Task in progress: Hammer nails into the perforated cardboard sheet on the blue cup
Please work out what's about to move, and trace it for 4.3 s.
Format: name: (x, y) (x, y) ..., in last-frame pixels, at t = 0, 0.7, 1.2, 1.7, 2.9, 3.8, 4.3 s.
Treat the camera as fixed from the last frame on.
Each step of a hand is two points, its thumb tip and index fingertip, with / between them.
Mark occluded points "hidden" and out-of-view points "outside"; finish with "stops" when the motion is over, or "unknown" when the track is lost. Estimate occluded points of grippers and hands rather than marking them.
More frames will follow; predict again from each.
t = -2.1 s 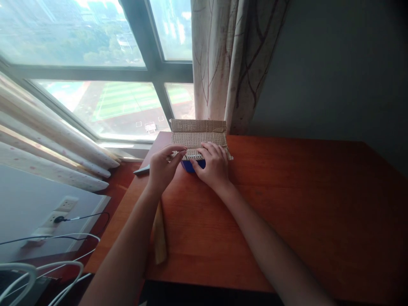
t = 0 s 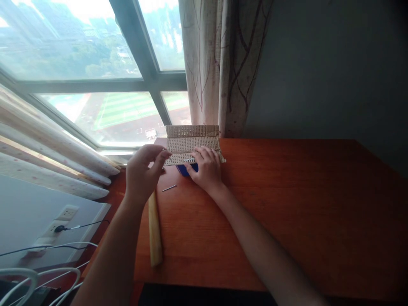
steel nail: (171, 156) (171, 190) (169, 193) stops
steel nail: hidden hidden hidden (184, 158) (172, 188) stops
steel nail: hidden hidden hidden hidden hidden (186, 161) (173, 160)
left hand: (167, 156)/(166, 154) (173, 189)/(171, 190) (173, 167)/(173, 164) (182, 156)/(184, 156) (171, 186)/(171, 187) (184, 163)/(185, 161) (169, 157)/(168, 156)

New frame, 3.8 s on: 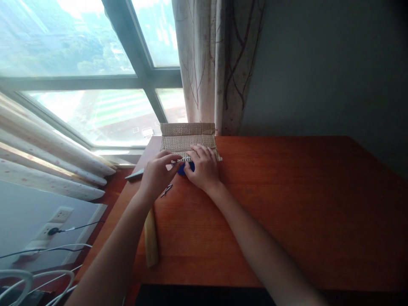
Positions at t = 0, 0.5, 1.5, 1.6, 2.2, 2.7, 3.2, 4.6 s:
steel nail: (182, 160) (167, 159) (168, 187) (168, 187) hidden hidden hidden hidden
steel nail: hidden hidden hidden hidden (184, 156) (168, 182) (167, 187) hidden
left hand: (180, 162)/(181, 160) (163, 156)/(163, 155) (166, 172)/(168, 170) (170, 167)/(172, 165) (179, 150)/(180, 151) (166, 181)/(166, 179) (163, 183)/(164, 182) (164, 148)/(165, 146)

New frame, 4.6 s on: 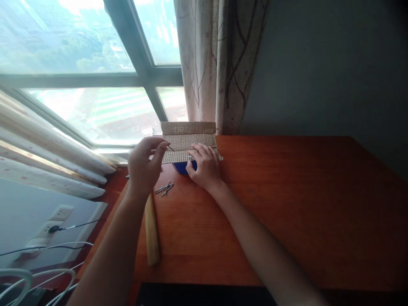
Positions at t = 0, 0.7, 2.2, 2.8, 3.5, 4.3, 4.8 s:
steel nail: (171, 148) (165, 187) hidden hidden hidden hidden hidden
steel nail: hidden (189, 158) (171, 187) (172, 190) (172, 190) hidden hidden
steel nail: hidden hidden (190, 158) (190, 158) (174, 138) (169, 182) (170, 189)
left hand: (165, 147)/(166, 145) (163, 180)/(164, 178) (171, 188)/(170, 188) (170, 169)/(170, 169) (172, 137)/(172, 137) (168, 180)/(168, 180) (165, 177)/(166, 175)

